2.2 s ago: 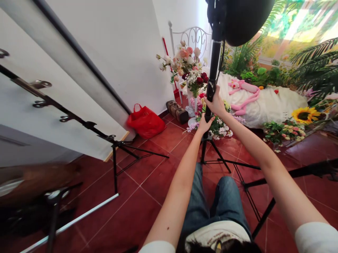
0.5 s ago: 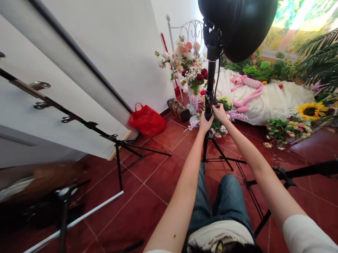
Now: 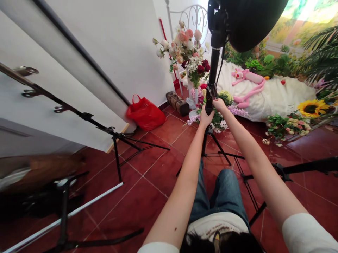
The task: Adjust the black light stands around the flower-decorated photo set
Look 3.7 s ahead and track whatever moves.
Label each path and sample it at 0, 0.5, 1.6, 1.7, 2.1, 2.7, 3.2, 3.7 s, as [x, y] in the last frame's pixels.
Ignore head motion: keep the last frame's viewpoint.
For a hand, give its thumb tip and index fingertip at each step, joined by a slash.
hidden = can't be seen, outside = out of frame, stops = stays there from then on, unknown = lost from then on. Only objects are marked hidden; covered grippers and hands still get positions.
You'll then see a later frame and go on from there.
black light stand with dome reflector lamp: [210, 93] [210, 93] [210, 94] [211, 94] [219, 102] [231, 107] stops
black light stand with LED studio light: [304, 167] [304, 167] [304, 167] [304, 167] [304, 167] outside outside outside
left hand: [214, 110]/[209, 108] [214, 111]/[210, 107] [215, 110]/[210, 108] [216, 110]/[210, 108] [213, 115]/[210, 115] outside outside outside
right hand: [209, 102]/[211, 103] [218, 95]/[211, 99] [260, 151]/[259, 147] [270, 161]/[269, 156] [299, 181]/[300, 177] outside/[336, 175] outside/[336, 182] outside

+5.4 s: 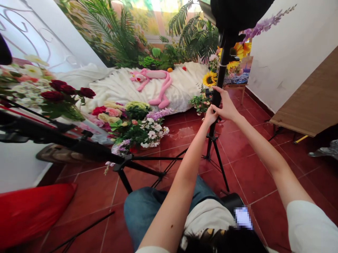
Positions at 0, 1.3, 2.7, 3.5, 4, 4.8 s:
black light stand with dome reflector lamp: [63, 139] [63, 139] [63, 139] [63, 139] [63, 139] [9, 142]
black light stand with LED studio light: [217, 98] [216, 98] [216, 98] [217, 98] [219, 99] [187, 135]
left hand: [221, 109]/[219, 108] [224, 107]/[219, 108] [224, 107]/[219, 109] [224, 107]/[219, 109] [213, 114]/[213, 111] [85, 147]/[65, 151]

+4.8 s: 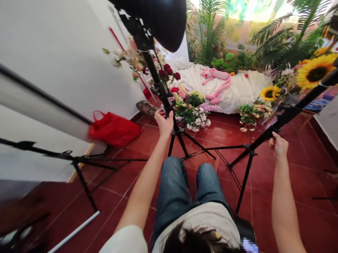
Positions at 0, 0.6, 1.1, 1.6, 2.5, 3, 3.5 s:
black light stand with dome reflector lamp: [164, 95] [153, 88] [150, 84] [151, 87] [149, 83] [143, 69] [145, 69]
left hand: [172, 112]/[162, 109] [172, 103]/[167, 102] [172, 105]/[168, 104] [172, 104]/[167, 104] [171, 106]/[168, 104] [169, 105]/[168, 103] [165, 104]/[167, 102]
right hand: [273, 132]/[277, 143] [208, 114]/[211, 124] [170, 99]/[175, 107] [172, 100]/[173, 106] [162, 106]/[165, 104] [150, 87]/[154, 87] [160, 96]/[160, 93]

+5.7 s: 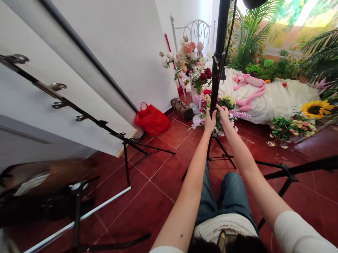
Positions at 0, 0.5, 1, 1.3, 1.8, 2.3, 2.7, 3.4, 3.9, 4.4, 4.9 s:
black light stand with dome reflector lamp: [215, 84] [216, 86] [218, 97] stops
black light stand with LED studio light: [312, 167] [312, 167] [312, 167] [312, 167] outside outside outside outside outside outside outside
left hand: [215, 110]/[213, 108] [218, 110]/[214, 109] [226, 120]/[224, 117] [288, 140]/[286, 140] outside outside outside outside outside outside outside/[337, 150]

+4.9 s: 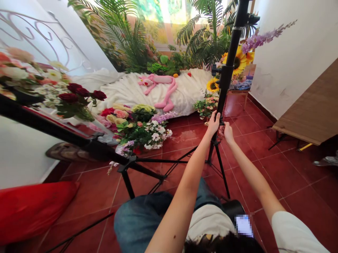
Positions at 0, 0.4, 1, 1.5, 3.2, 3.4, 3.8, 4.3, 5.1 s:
black light stand with dome reflector lamp: [58, 131] [58, 131] [58, 131] [58, 131] [13, 113] [11, 113] outside [3, 111] [18, 111]
black light stand with LED studio light: [223, 94] [223, 94] [223, 94] [223, 95] [178, 143] stops
left hand: [218, 113]/[219, 111] [219, 113]/[220, 112] [219, 112]/[220, 112] [219, 113]/[219, 111] [47, 129]/[82, 136] [47, 128]/[81, 136] [43, 130]/[80, 139] [46, 131]/[80, 139] [42, 132]/[79, 139]
right hand: [225, 118]/[221, 128] [223, 121]/[224, 129] [216, 124]/[221, 124] [217, 119]/[223, 132] [217, 124]/[213, 133] [172, 131]/[178, 140] unknown

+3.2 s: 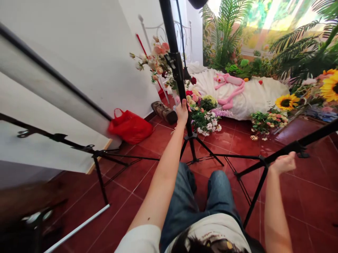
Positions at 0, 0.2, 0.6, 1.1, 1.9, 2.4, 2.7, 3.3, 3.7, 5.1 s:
black light stand with dome reflector lamp: [180, 83] [175, 82] [165, 78] [164, 80] [168, 82] [165, 83] [159, 79] [172, 94] [173, 95] [177, 95]
left hand: [182, 96]/[188, 107] [183, 96]/[189, 107] [183, 97]/[188, 109] [183, 98]/[188, 109] [183, 98]/[188, 109] [183, 97]/[188, 108] [182, 99]/[188, 108] [194, 114]/[188, 110] [190, 112]/[187, 113] [192, 117]/[187, 114]
right hand: [293, 151]/[281, 157] [242, 133]/[241, 142] unknown

